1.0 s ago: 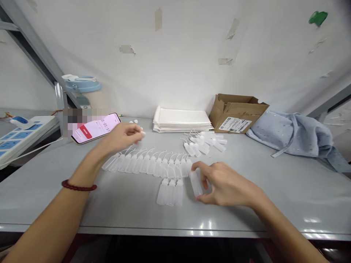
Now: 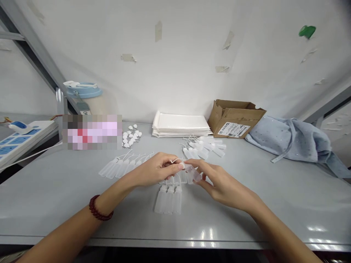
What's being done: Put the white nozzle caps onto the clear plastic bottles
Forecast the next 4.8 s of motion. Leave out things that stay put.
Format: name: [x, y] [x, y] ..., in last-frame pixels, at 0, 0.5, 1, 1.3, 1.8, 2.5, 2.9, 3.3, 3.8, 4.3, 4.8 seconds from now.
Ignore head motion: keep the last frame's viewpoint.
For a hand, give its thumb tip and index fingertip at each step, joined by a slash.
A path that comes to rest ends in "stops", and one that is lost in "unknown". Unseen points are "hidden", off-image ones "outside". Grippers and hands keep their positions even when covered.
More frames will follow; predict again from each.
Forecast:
clear plastic bottle: [194, 173] [191, 172] [193, 171] [195, 167] [199, 169] [198, 172] [200, 173] [196, 175] [200, 176] [199, 173] [197, 177]
white nozzle cap: [182, 164] [180, 161] [181, 166] [183, 163] [187, 165] [187, 170] [188, 168] [185, 171] [187, 171] [187, 170] [186, 174]
left hand: [186, 165]/[178, 177] [183, 162]/[185, 170] [185, 166]/[183, 176] [186, 164]/[187, 168] [189, 165]/[192, 167] [189, 172]/[188, 177] [190, 168]/[189, 179] [188, 168]/[189, 172] [189, 164]/[186, 175] [189, 175]/[189, 177] [188, 174]/[183, 188]
right hand: [201, 182]/[183, 163] [198, 179]/[180, 160] [197, 172]/[180, 161] [194, 170]/[184, 162] [189, 168]/[186, 166] [189, 174]/[185, 169] [192, 174]/[188, 168] [189, 179]/[184, 171] [190, 177]/[187, 170] [188, 174]/[189, 170] [186, 179]/[190, 173]

